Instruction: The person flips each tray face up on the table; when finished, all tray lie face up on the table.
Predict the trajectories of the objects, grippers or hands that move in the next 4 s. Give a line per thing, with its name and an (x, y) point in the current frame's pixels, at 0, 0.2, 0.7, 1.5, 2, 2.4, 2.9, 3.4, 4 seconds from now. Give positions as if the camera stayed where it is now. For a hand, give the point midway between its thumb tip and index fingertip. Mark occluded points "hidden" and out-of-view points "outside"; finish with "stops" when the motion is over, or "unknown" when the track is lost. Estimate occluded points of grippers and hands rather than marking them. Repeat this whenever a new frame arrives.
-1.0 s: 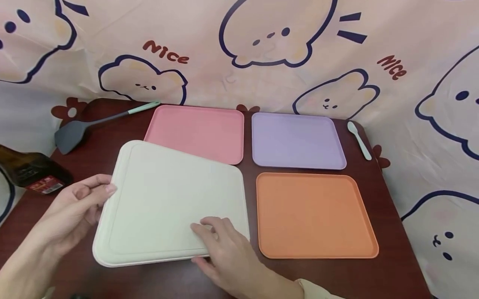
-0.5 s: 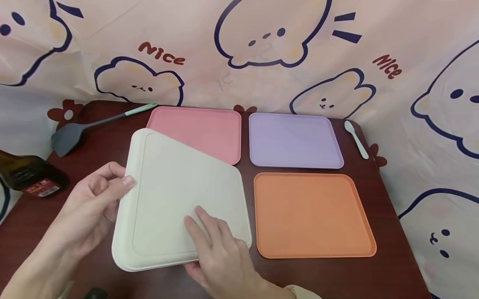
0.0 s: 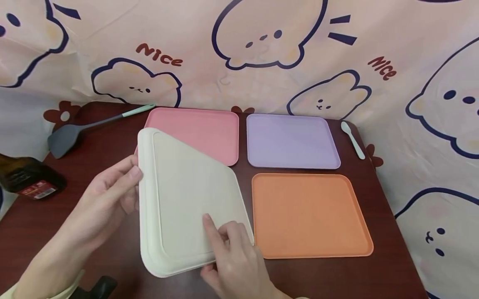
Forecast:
white plastic tray: (192, 205) (192, 206) (198, 201) (262, 174) (241, 190) (229, 195) (197, 210) (175, 213) (175, 213)
left hand: (144, 174) (142, 174) (133, 177) (157, 193) (176, 211) (164, 208) (133, 204) (114, 200) (117, 200)
right hand: (206, 239) (208, 240) (220, 235) (268, 215) (256, 216) (250, 216) (258, 215) (236, 230) (235, 229)

